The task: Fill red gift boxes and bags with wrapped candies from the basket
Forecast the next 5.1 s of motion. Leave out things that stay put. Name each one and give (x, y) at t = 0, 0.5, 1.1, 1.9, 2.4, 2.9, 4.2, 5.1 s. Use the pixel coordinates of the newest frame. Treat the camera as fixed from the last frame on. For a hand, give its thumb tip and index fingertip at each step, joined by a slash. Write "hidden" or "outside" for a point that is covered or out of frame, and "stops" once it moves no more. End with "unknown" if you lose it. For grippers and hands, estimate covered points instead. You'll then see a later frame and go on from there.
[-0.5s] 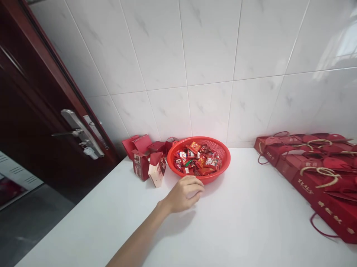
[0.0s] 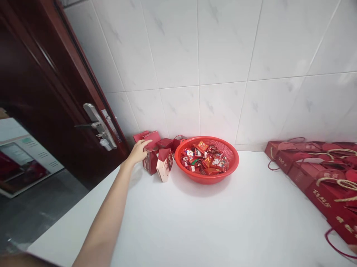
red gift box with traditional wedding illustration: (150, 161) (144, 156) (208, 195) (206, 204) stops
handful of red and white wrapped candies: hidden hidden hidden hidden hidden hidden (210, 147) (210, 139)
left hand: (145, 151)/(151, 142) (138, 143)/(137, 144) (209, 177)/(205, 184) (194, 174)/(196, 165) (201, 160)/(203, 158) (206, 151)/(204, 149) (203, 166)/(205, 162) (212, 144)/(212, 139)

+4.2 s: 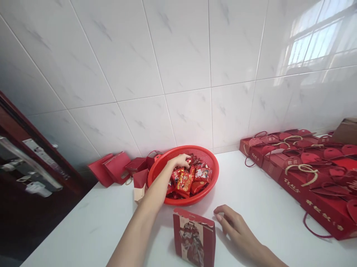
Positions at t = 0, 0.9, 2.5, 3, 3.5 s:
handful of red and white wrapped candies: (189, 160) (187, 151) (196, 157) (200, 156) (200, 155)
left hand: (185, 184)/(187, 178) (190, 157)/(190, 151) (190, 144)/(194, 152) (185, 152)/(184, 156) (181, 160)/(181, 159)
right hand: (217, 214)/(215, 219) (188, 159)/(192, 154) (197, 157)/(199, 152) (198, 156)/(201, 153) (199, 154)/(204, 154)

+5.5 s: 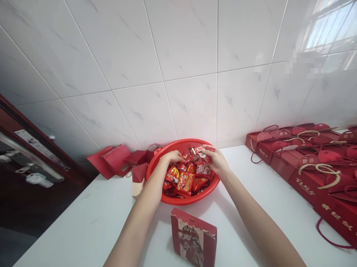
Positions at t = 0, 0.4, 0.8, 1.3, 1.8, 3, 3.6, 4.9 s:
red gift box with traditional wedding illustration: (194, 238) (194, 238) (194, 238) (194, 238) (194, 238) (213, 235) (218, 245) (212, 227)
handful of red and white wrapped candies: (200, 152) (200, 152) (205, 150) (214, 173) (209, 193) (227, 186) (227, 189) (222, 199)
right hand: (200, 150)/(203, 146) (200, 150)/(203, 146) (203, 149)/(204, 145) (209, 174)/(207, 162) (200, 199)/(202, 182) (216, 188)/(217, 173) (217, 191)/(218, 174) (218, 200)/(213, 192)

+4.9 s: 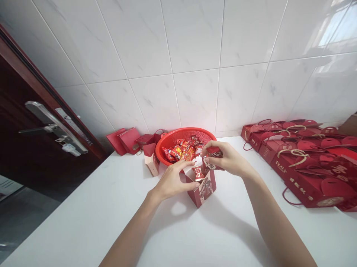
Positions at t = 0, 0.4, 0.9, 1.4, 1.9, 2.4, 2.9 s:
handful of red and white wrapped candies: (210, 159) (205, 161) (201, 166) (200, 161) hidden hidden hidden
left hand: (198, 183)/(196, 164) (198, 184)/(197, 164) (198, 184)/(200, 165) (198, 184)/(199, 163) (198, 180)/(198, 165) (193, 176)/(196, 159) (195, 178)/(199, 175)
right hand: (207, 160)/(205, 156) (204, 160)/(198, 157) (197, 164)/(193, 163) (194, 154)/(199, 156) (203, 154)/(202, 154) (212, 170)/(210, 170) (213, 169)/(211, 173)

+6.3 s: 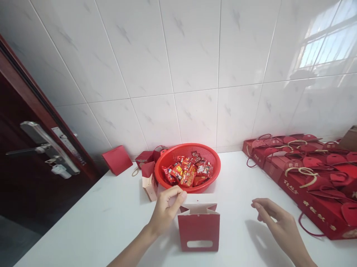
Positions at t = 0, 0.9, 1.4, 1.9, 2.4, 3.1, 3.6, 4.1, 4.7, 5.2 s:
handful of red and gold wrapped candies: hidden hidden hidden hidden hidden (188, 147) (190, 154) (193, 156) (193, 156) (196, 160)
left hand: (185, 192)/(181, 206) (183, 166)/(181, 165) unknown
right hand: (254, 203)/(254, 208) (248, 209)/(247, 211) (245, 209)/(245, 212) (244, 210)/(244, 213) (244, 210)/(243, 213) (232, 198)/(230, 201) (190, 162)/(194, 160) (197, 158)/(199, 157) (199, 161)/(197, 156) (202, 164)/(197, 154)

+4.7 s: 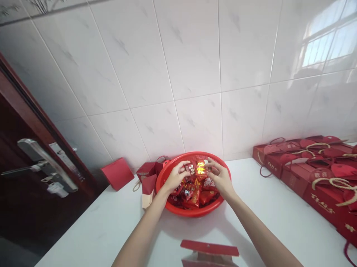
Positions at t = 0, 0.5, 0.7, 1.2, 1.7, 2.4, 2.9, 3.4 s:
handful of red and gold wrapped candies: (199, 168) (203, 173) (204, 176) (204, 177) (207, 167) (205, 169) (211, 164) (210, 164)
left hand: (190, 174)/(191, 163) (191, 173)/(191, 164) (190, 172)/(191, 164) (198, 180)/(199, 173) (197, 174)/(197, 168) (197, 171)/(196, 162) (190, 175)/(189, 172) (192, 177)/(193, 172)
right hand: (206, 173)/(203, 168) (210, 176)/(203, 165) (209, 174)/(202, 166) (204, 177)/(201, 172) (205, 168)/(205, 164) (200, 173)/(203, 161) (206, 165)/(211, 161) (206, 165)/(210, 160)

